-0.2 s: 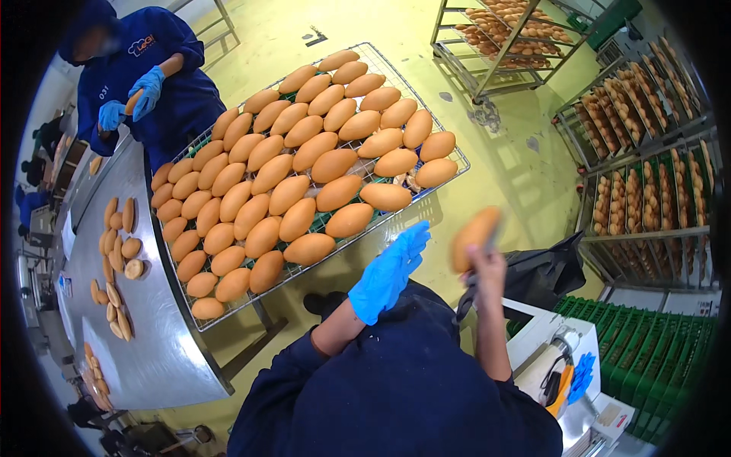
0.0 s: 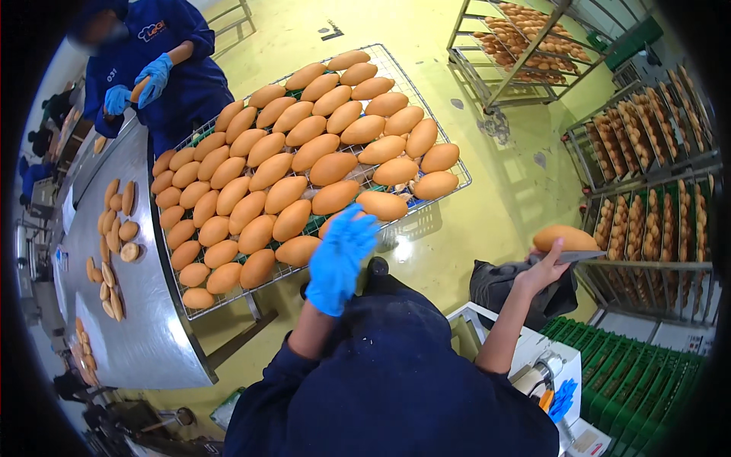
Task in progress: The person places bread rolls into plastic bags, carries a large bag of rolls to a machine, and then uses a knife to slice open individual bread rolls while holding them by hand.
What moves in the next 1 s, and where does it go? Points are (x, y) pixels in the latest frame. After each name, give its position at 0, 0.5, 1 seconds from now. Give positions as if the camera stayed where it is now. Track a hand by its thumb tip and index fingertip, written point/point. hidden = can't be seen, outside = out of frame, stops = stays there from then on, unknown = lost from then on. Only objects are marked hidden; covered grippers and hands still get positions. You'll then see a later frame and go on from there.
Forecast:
knife: (562, 257) (448, 263) (485, 270)
left hand: (336, 222)/(359, 211) (409, 214)/(396, 192) (450, 188)/(444, 163)
right hand: (557, 235)/(554, 239) (457, 237)/(445, 247) (494, 258)/(483, 263)

